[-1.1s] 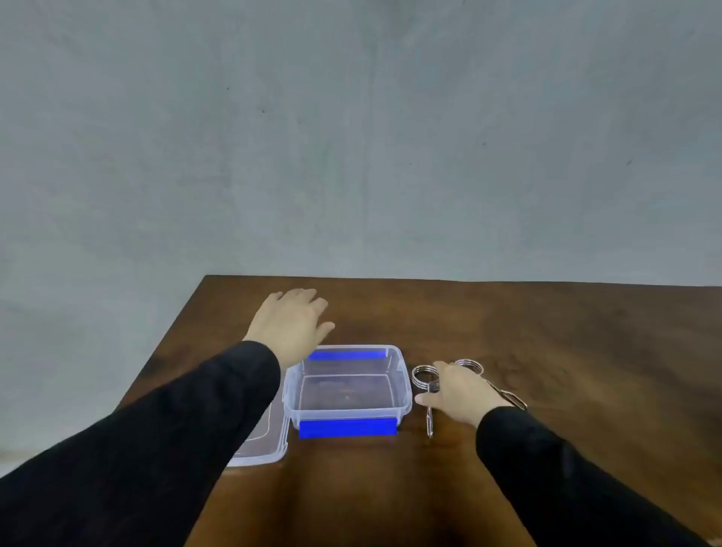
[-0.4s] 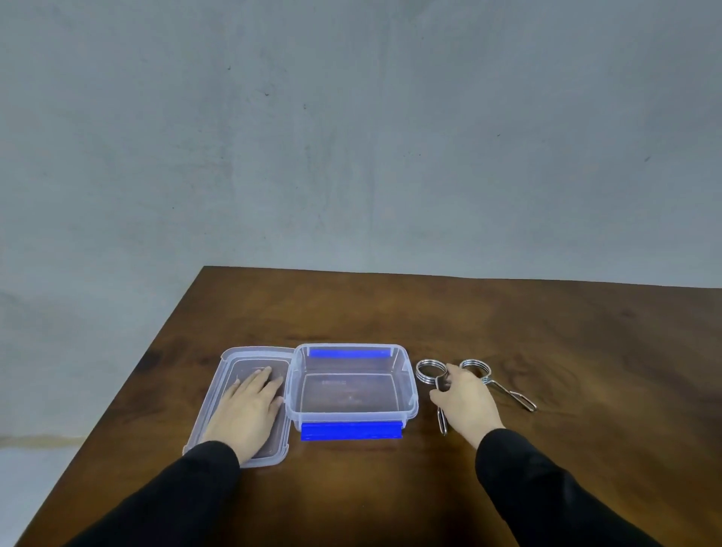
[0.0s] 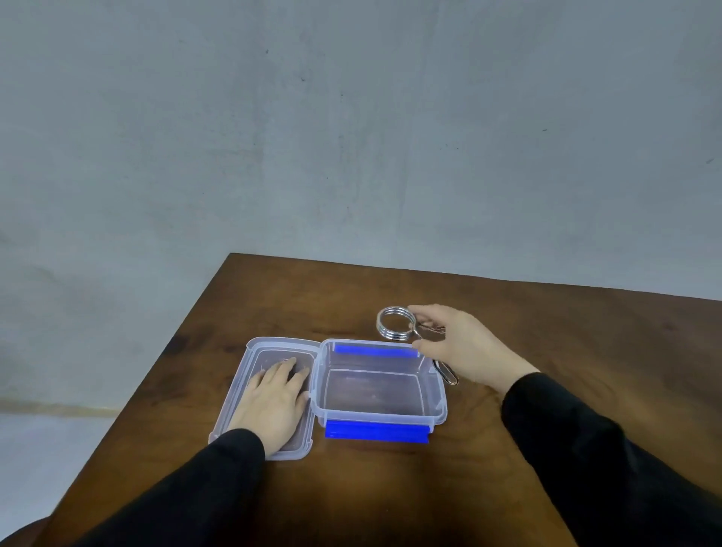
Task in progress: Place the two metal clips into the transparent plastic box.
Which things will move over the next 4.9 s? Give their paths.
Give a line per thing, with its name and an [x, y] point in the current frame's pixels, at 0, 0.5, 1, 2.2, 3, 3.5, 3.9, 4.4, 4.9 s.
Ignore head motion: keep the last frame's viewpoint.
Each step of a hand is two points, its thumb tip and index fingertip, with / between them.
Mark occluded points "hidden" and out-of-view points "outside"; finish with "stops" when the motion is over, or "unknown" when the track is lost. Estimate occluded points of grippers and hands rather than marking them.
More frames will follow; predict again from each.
metal spring clip: [412, 328] [351, 387] [350, 392] [355, 392] [355, 392] [355, 392] hidden hidden hidden
metal spring clip: [516, 389] [516, 389] [516, 389] [516, 389] [492, 390] [427, 326] [348, 384] stops
right hand: [414, 342]/[405, 309] [353, 394]/[341, 371] [352, 402]/[337, 375] [503, 413]/[531, 401] [485, 401]/[497, 386] [422, 338]/[420, 316] [349, 388]/[345, 362] [346, 397]/[342, 372] [346, 386]/[346, 353]

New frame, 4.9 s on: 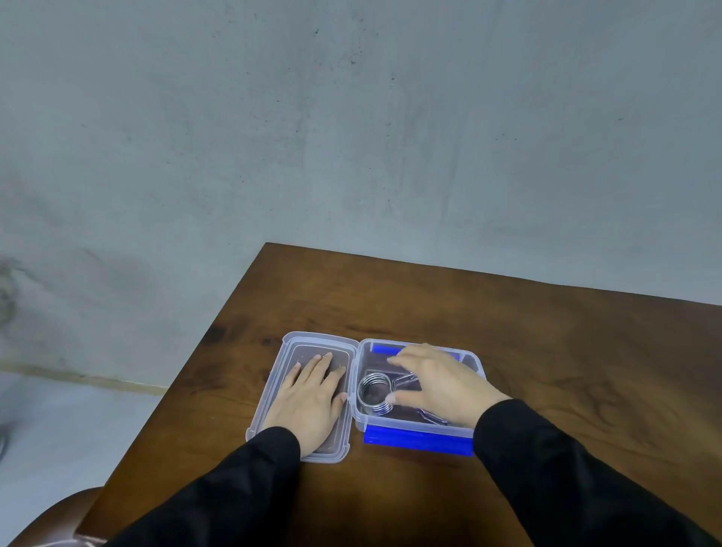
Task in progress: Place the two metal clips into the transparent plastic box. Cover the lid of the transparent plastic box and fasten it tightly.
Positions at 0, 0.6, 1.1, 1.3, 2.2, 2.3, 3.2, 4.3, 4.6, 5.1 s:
transparent plastic lid: [306, 394] [310, 393] [309, 367] [296, 343] [422, 354] [422, 355] [419, 380] stops
left hand: [344, 387]/[344, 363] [320, 452]/[316, 444] [312, 421]/[309, 429] [288, 383]/[297, 366] [354, 330]/[357, 326] [366, 332]/[363, 322] [373, 350]/[377, 349] [393, 334]/[388, 329] [395, 337]/[391, 339] [389, 332]/[382, 324]
right hand: [387, 392]/[387, 356] [476, 388]/[474, 372] [475, 387]/[474, 370] [476, 388]/[475, 370] [495, 366]/[499, 347] [492, 371]/[492, 354] [474, 365]/[471, 356] [463, 349]/[459, 341] [463, 350]/[457, 344] [470, 352]/[468, 334]

